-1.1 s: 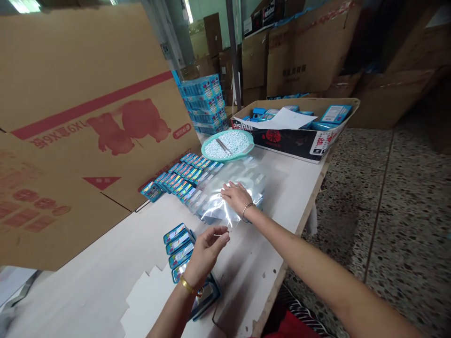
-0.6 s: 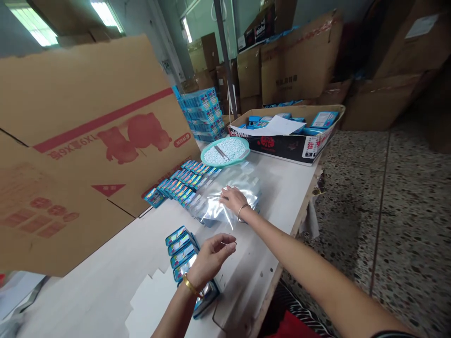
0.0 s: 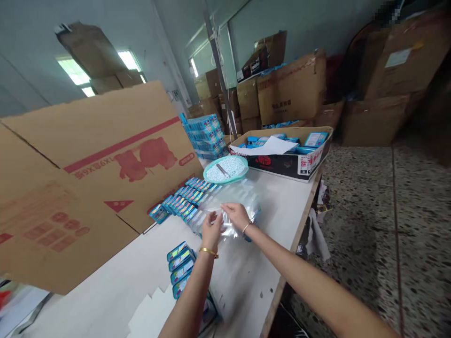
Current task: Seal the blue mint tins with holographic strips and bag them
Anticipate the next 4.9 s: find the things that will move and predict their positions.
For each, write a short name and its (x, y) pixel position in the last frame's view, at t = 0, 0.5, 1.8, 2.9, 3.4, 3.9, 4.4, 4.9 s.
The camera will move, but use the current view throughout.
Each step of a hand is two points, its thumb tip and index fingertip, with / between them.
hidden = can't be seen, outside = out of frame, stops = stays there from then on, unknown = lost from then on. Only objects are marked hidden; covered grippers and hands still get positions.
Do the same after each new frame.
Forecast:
row of blue mint tins: (186, 279) (186, 279) (186, 279) (186, 279) (194, 289) (202, 284) outside outside
clear plastic bag: (224, 218) (225, 222) (247, 270) (234, 301) (231, 271) (235, 270) (206, 301) (216, 305)
left hand: (223, 212)/(219, 216) (230, 206)/(229, 207) outside/(273, 317) outside (176, 281)/(192, 275) (193, 272)/(200, 270) outside outside
right hand: (221, 204)/(225, 216) (223, 210)/(221, 202) (260, 316)/(252, 306) (264, 312)/(247, 283) (231, 319)/(231, 321) (231, 323)/(232, 328) outside outside

